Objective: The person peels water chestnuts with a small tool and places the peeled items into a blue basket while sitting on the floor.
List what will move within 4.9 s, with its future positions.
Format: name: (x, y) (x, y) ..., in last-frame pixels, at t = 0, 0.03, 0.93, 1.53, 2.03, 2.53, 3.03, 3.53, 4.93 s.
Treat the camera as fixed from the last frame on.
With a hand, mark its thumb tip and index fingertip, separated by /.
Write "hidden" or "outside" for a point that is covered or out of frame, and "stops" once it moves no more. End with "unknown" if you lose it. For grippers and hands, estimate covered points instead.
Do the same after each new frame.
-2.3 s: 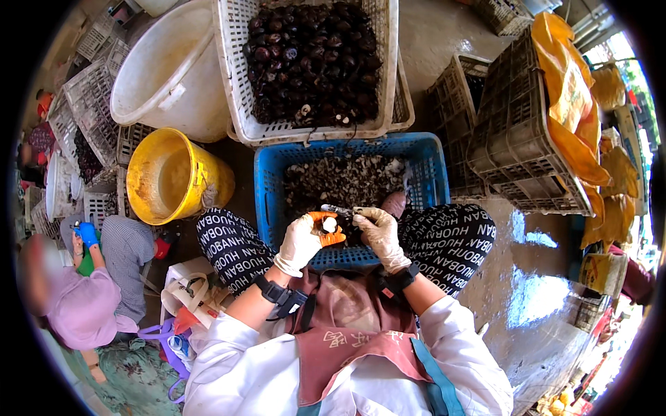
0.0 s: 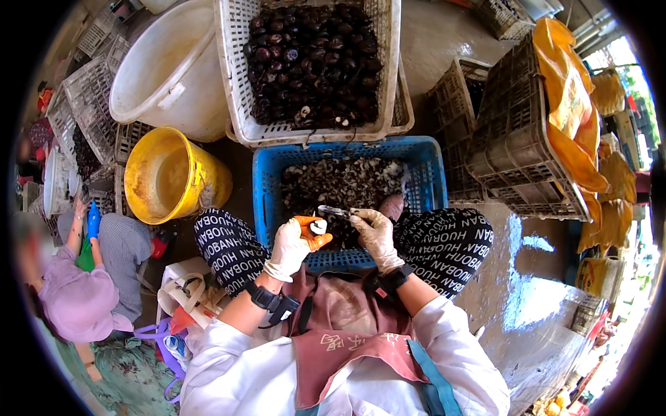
small metal peeler: (336, 211) (333, 212) (338, 228) (333, 220) (333, 225) (329, 221) (323, 211) (343, 198) (319, 224)
partly peeled water chestnut: (318, 227) (318, 226) (316, 233) (312, 227) (307, 222) (304, 220) (296, 214) (310, 216) (317, 231)
left hand: (328, 239)/(321, 224) (327, 238)/(319, 223) (321, 246)/(322, 225) (324, 241)/(318, 218) (320, 230)/(307, 213) (316, 229)/(302, 215) (313, 220)/(298, 205) (307, 216)/(311, 198) (313, 225)/(320, 215)
right hand: (352, 219)/(353, 213) (348, 220)/(349, 213) (359, 226)/(358, 215) (349, 225)/(348, 218) (347, 229)/(349, 224) (347, 224)/(349, 216) (337, 220)/(334, 223) (357, 212)/(356, 205) (343, 223)/(343, 217)

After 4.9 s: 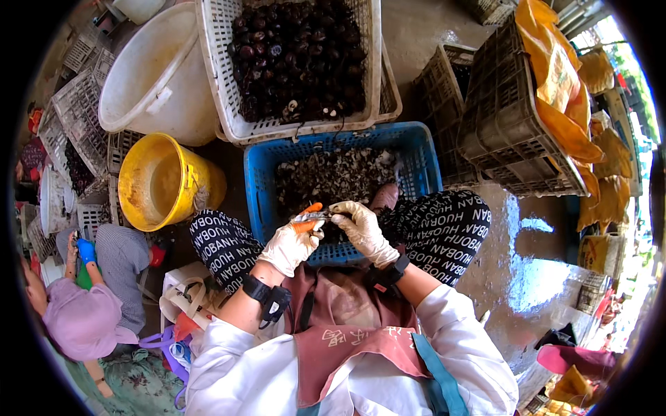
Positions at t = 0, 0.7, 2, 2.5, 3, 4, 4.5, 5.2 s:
small metal peeler: (316, 216) (335, 208) (337, 203) (328, 210) (318, 222) (322, 215) (319, 219) (338, 203)
left hand: (310, 218)/(316, 207) (314, 222)/(321, 211) (318, 223)/(329, 210) (311, 217)/(317, 208) (308, 221)/(317, 215) (298, 215)/(312, 216) (314, 220)/(314, 211) (296, 213)/(310, 214)

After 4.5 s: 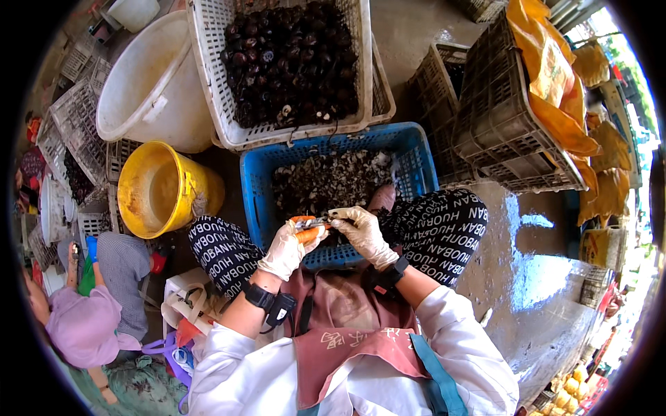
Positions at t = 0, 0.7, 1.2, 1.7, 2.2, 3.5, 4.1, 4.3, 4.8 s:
small metal peeler: (314, 223) (333, 206) (318, 215) (317, 219) (315, 225) (343, 201) (361, 147) (374, 150) hidden
left hand: (309, 224)/(310, 215) (292, 218)/(306, 218) (308, 227)/(302, 206) (320, 231)/(295, 196) (318, 230)/(295, 198) (194, 143)/(223, 122) (364, 221)/(331, 141) (377, 212)/(339, 139) (364, 151)/(352, 100)
right hand: (336, 223)/(334, 215) (344, 212)/(344, 204) (339, 217)/(339, 209) (337, 221)/(336, 213) (337, 223)/(338, 215) (345, 208)/(343, 204) (344, 149)/(332, 167) (351, 151)/(331, 163) (347, 164)/(344, 153)

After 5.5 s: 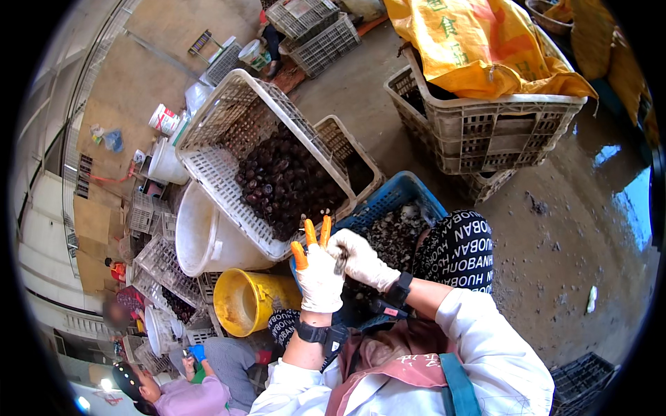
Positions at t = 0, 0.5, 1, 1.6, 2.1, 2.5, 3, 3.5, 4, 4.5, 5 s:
small metal peeler: hidden hidden (339, 265) (343, 255) (347, 247) (346, 247) (336, 265) (349, 275) (349, 282) (354, 266) (354, 286)
dark-skinned water chestnut: hidden hidden hidden hidden hidden (294, 232) (322, 273) (337, 287) (337, 289) (339, 291) (339, 295)
left hand: (290, 246)/(314, 220) (353, 272)/(341, 234) (349, 276)/(347, 248) (338, 263)/(335, 261) (296, 234)/(294, 226) (287, 236)/(288, 225) (334, 273)/(327, 259) (349, 294)/(341, 280) (349, 298)/(341, 284) (351, 297)/(341, 281) (350, 303)/(341, 288)
right hand: (332, 257)/(333, 252) (347, 229)/(349, 231) (342, 255)/(343, 250) (348, 256)/(350, 255) (358, 254)/(361, 260) (356, 253)/(355, 258) (349, 266)/(350, 266) (361, 276)/(362, 274) (358, 282)/(359, 279) (367, 270)/(369, 269) (367, 278)/(363, 271)

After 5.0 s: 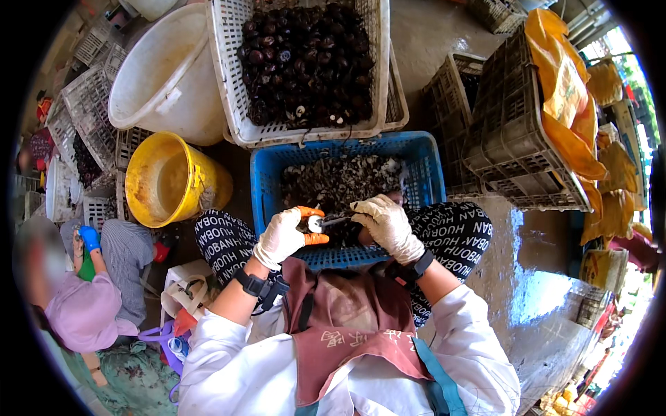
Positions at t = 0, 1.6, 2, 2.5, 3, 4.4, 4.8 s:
small metal peeler: (337, 220) (329, 217) (331, 220) (307, 209) (331, 217) (321, 225) (337, 209)
dark-skinned water chestnut: (314, 224) (297, 210) (305, 220) (321, 224) (305, 218) (317, 230) (315, 226)
left hand: (325, 238)/(318, 215) (314, 223)/(301, 198) (316, 233)/(312, 212) (330, 236)/(325, 218) (318, 229)/(313, 206) (330, 240)/(326, 222) (325, 238)/(321, 219)
right hand: (357, 218)/(357, 208) (347, 222)/(349, 219) (349, 221)/(353, 216) (329, 213)/(330, 211) (353, 220)/(355, 215) (338, 223)/(339, 219) (351, 217)/(352, 213)

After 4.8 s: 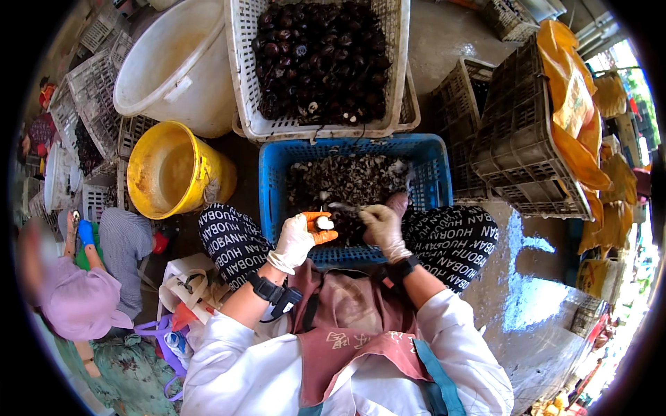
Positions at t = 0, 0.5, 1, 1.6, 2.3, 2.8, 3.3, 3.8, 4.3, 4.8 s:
small metal peeler: (344, 208) (331, 217) (330, 211) (324, 217) (344, 209) (331, 216) (323, 222) (324, 221) (341, 206) (348, 206)
left hand: (334, 237)/(329, 216) (331, 234)/(327, 214) (319, 220)/(321, 200) (315, 221)/(321, 208) (316, 223)/(320, 211) (313, 223)/(323, 211) (313, 221)/(323, 212) (323, 223)/(326, 213) stops
right hand: (359, 216)/(359, 212) (348, 218)/(349, 214) (348, 216)/(348, 209) (346, 220)/(347, 212) (355, 214)/(356, 210) (347, 220)/(349, 214) (346, 219)/(348, 213) (345, 222)/(346, 216) (355, 213)/(355, 210) (358, 214)/(361, 208)

